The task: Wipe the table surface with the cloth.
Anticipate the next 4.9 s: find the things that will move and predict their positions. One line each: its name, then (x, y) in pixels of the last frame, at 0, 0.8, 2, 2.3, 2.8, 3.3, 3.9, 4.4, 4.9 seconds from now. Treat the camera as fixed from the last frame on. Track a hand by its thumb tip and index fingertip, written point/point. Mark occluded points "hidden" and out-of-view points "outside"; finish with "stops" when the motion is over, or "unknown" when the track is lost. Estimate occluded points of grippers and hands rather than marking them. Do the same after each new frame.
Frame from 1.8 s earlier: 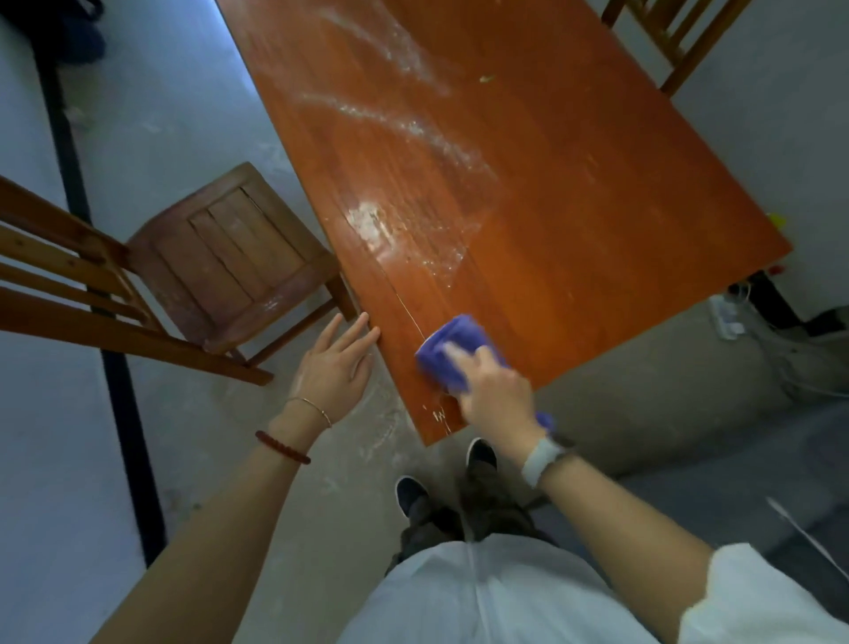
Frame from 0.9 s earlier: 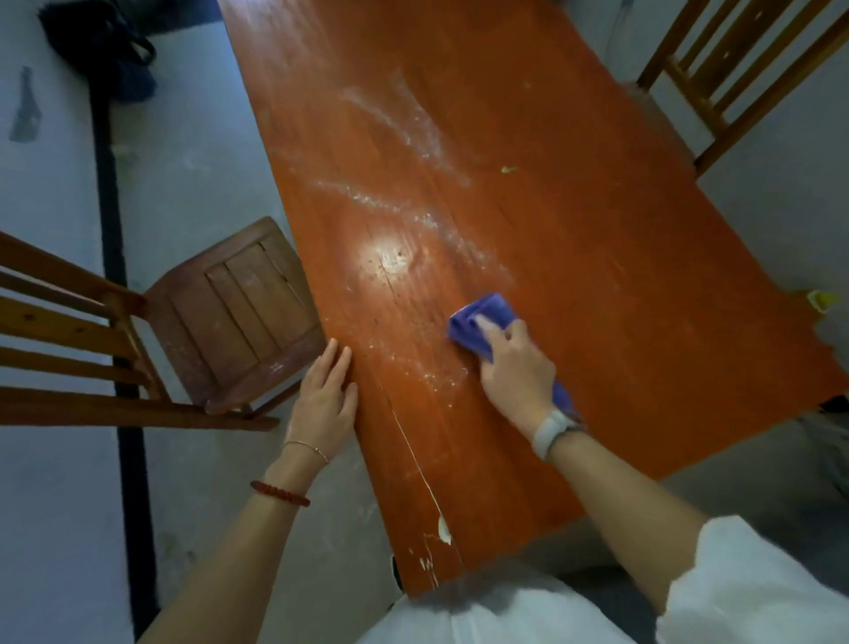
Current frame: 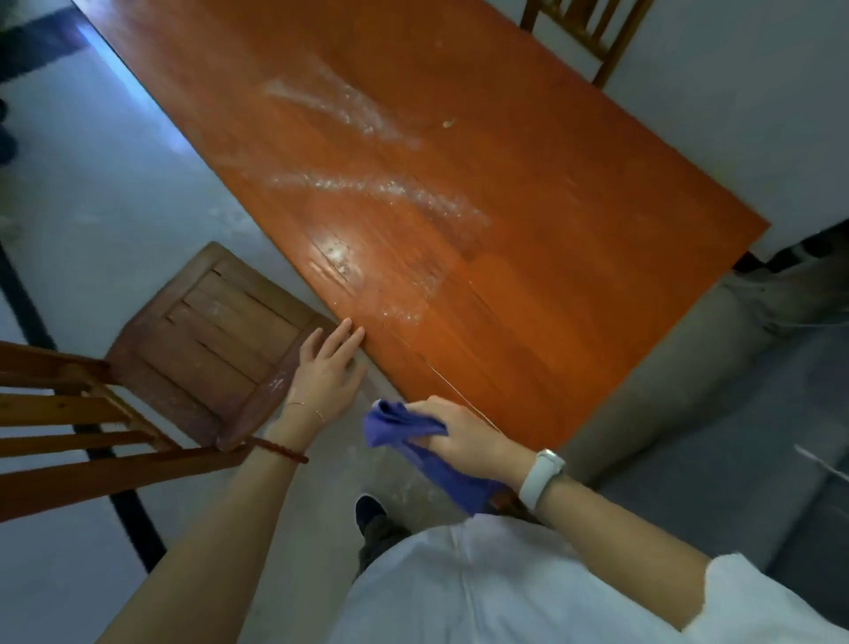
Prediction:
purple cloth: (422, 449) (515, 246) (385, 306) (407, 301) (622, 270) (537, 205) (567, 165) (653, 299) (555, 226)
left hand: (366, 359)/(357, 327) (317, 253)/(297, 220) (289, 247)/(294, 224) (303, 219)/(305, 201) (418, 194)/(419, 177) (451, 185)/(448, 183) (448, 188)/(448, 184) (445, 189)/(450, 180) (421, 165)/(425, 155)
right hand: (409, 430)/(391, 411) (514, 228)/(540, 213) (375, 310)/(394, 283) (414, 284)/(425, 262) (645, 254)/(678, 261) (540, 189)/(541, 183) (562, 158)/(567, 151) (660, 279)/(679, 273) (562, 209)/(588, 198)

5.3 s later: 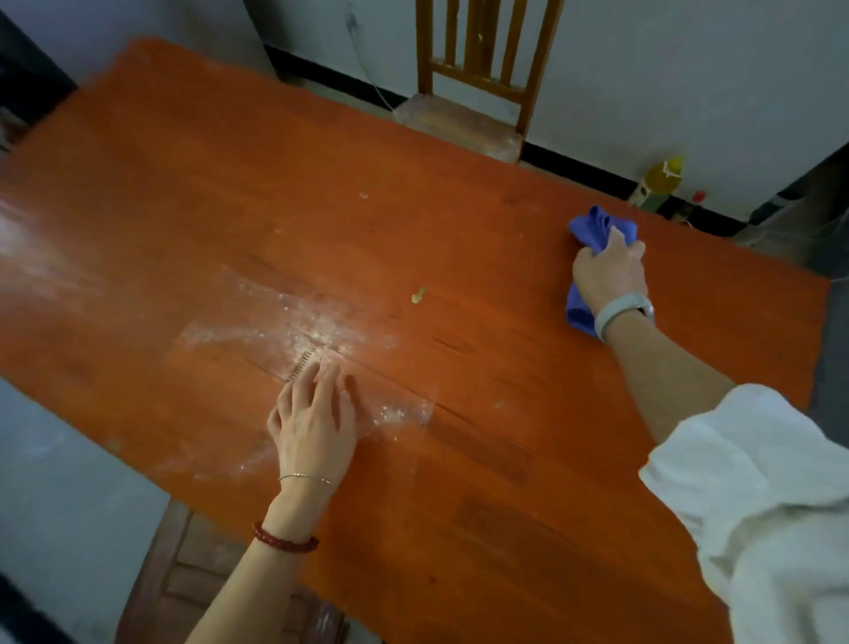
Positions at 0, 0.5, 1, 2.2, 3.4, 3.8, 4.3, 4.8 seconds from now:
purple cloth: (597, 258) (408, 376) (379, 508) (321, 525) (283, 474) (342, 399) (193, 419) (233, 294)
left hand: (342, 390)/(337, 366) (245, 469)/(233, 444) (205, 500)/(200, 463) (184, 508)/(183, 463) (146, 460)/(138, 425) (143, 447)/(130, 416) (95, 436)/(83, 412) (87, 432)/(78, 406)
right hand: (593, 250)/(615, 227) (397, 375)/(389, 341) (368, 496)/(373, 448) (320, 498)/(328, 453) (274, 487)/(270, 438) (337, 374)/(337, 340) (180, 408)/(170, 379) (220, 302)/(222, 268)

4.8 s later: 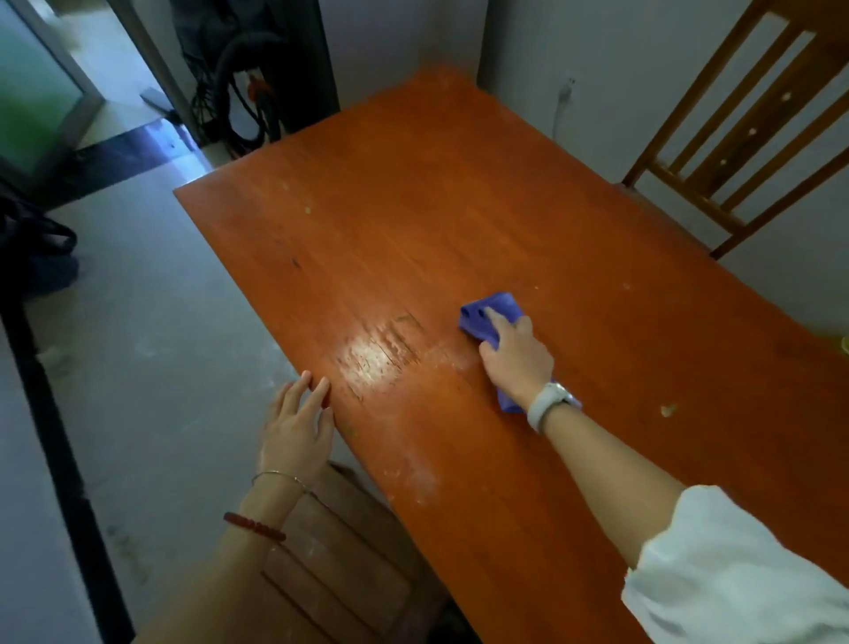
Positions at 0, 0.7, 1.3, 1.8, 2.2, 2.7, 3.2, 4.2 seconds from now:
purple cloth: (496, 335) (436, 314) (418, 414) (612, 478) (459, 610) (665, 586) outside (326, 567)
left hand: (328, 407)/(321, 377) (329, 408)/(323, 381) (321, 412)/(319, 375) (372, 478)/(355, 429) (366, 480)/(354, 436) (418, 552)/(407, 499) (411, 558)/(408, 503) (248, 610)/(252, 572)
right hand: (486, 338)/(490, 306) (431, 323)/(424, 291) (408, 427)/(394, 392) (617, 451)/(616, 416) (454, 581)/(442, 531) (652, 566)/(664, 529) outside (328, 550)/(319, 497)

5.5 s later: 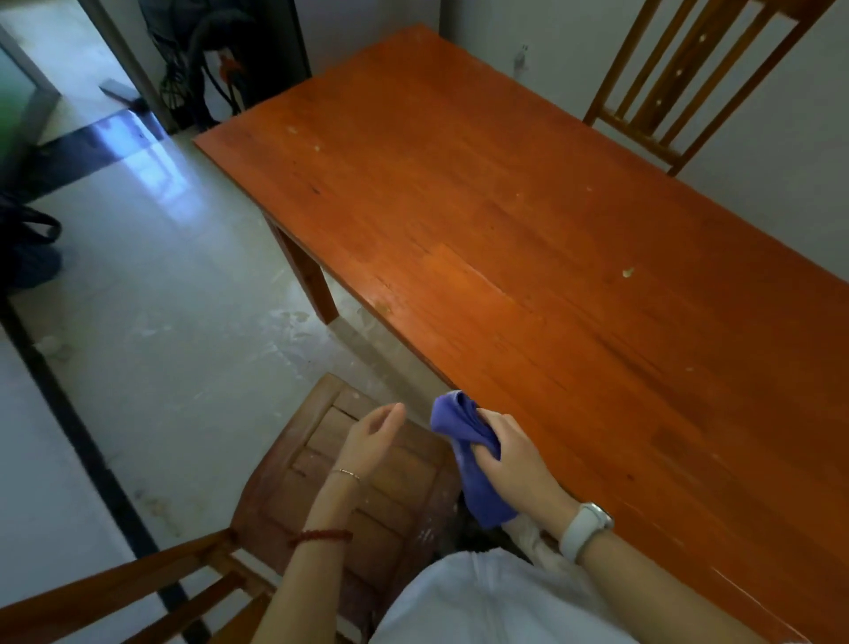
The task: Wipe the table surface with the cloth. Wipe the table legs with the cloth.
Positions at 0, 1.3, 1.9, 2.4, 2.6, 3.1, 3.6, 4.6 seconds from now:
purple cloth: (471, 449) outside (535, 626) (577, 604) (630, 637) outside (694, 642) (579, 565)
left hand: (403, 408)/(411, 413) outside (522, 630)/(511, 600) (580, 627)/(571, 604) outside/(620, 641) (644, 593)/(668, 579) (628, 578)/(665, 588) (577, 547)/(600, 548)
right hand: (469, 435)/(462, 408) outside (555, 636)/(554, 599) (592, 607)/(575, 572) outside/(649, 606) outside (675, 636)/(707, 640) (567, 582)/(564, 563)

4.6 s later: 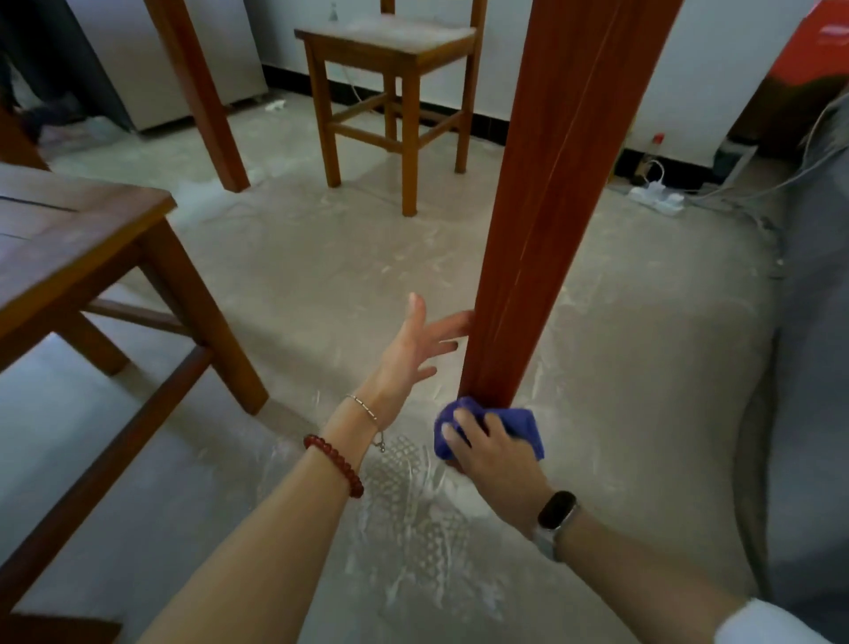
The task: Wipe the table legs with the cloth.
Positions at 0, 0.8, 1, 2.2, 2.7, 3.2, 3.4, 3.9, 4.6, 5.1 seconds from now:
purple cloth: (487, 429) (478, 462) (470, 471) (700, 74) (730, 47) (686, 123) (592, 345) (610, 298) (578, 342) (521, 453)
left hand: (411, 293)/(475, 310) (422, 355)/(465, 362) (438, 361)/(467, 367) outside outside (630, 35)/outside (556, 212)/(514, 160) (533, 223)/(490, 193) (535, 305)/(506, 268) (539, 355)/(482, 304)
right hand: (479, 477)/(456, 430) (478, 504)/(453, 478) (479, 505)/(448, 474) (688, 147)/(699, 53) (714, 68)/outside (675, 127)/(699, 55) (581, 346)/(586, 304) (593, 296)/(611, 247) (565, 347)/(579, 308) (514, 454)/(512, 422)

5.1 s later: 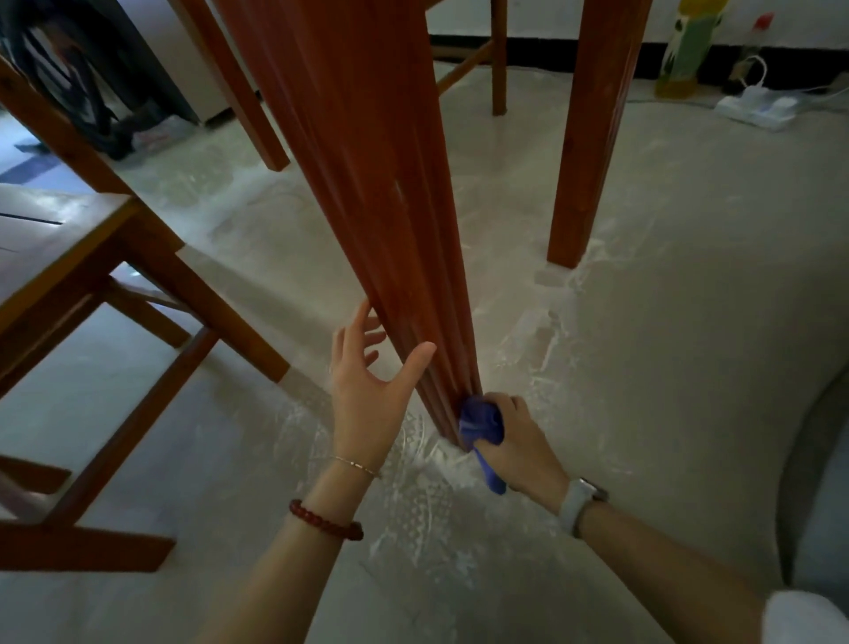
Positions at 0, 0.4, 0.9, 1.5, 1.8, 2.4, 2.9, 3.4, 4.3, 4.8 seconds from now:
purple cloth: (483, 432) (474, 428) (468, 437) (419, 500) (348, 449) (278, 389) (264, 417) (289, 352) (287, 340) (284, 214)
left hand: (434, 341)/(375, 287) (437, 354)/(383, 305) (406, 356)/(394, 324) (351, 466)/(358, 450) (333, 420)/(356, 406) (260, 320)/(263, 312) (258, 319)/(274, 321) (305, 390)/(312, 371) (297, 287)/(317, 321) (285, 184)/(305, 186)
right hand: (474, 432)/(477, 399) (462, 438)/(476, 403) (458, 462)/(466, 415) (417, 506)/(406, 463) (340, 469)/(343, 389) (286, 394)/(331, 365) (313, 391)/(328, 384) (285, 309)/(246, 283) (303, 315)/(307, 294) (274, 283)/(290, 240)

